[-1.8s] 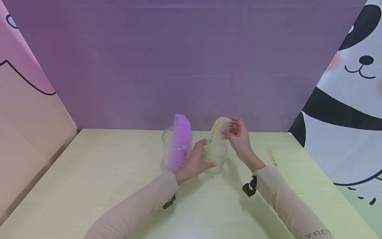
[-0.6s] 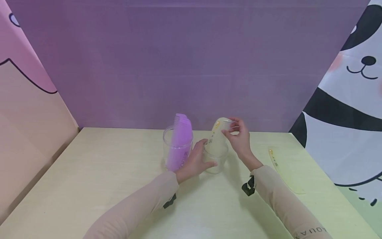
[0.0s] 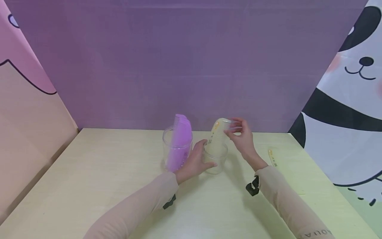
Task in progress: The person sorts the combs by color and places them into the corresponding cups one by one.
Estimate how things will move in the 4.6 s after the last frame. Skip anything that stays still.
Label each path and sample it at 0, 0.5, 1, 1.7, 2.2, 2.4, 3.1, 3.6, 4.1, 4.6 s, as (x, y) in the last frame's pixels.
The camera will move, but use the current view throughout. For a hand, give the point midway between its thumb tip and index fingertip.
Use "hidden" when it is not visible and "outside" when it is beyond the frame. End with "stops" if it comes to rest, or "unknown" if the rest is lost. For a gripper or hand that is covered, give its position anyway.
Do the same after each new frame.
right hand: (235, 124) (249, 128) (269, 136) (282, 150) (283, 157) (282, 158) (280, 158) (280, 157) (282, 156) (284, 154)

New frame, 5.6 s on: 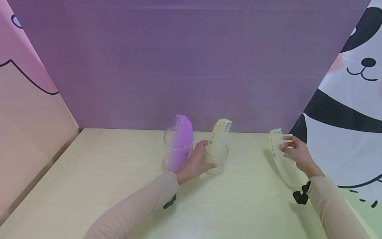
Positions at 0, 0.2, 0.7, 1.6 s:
pale yellow comb: (281, 159) (280, 153) (274, 141) (257, 124)
right hand: (284, 142) (284, 138) (281, 129) (268, 114)

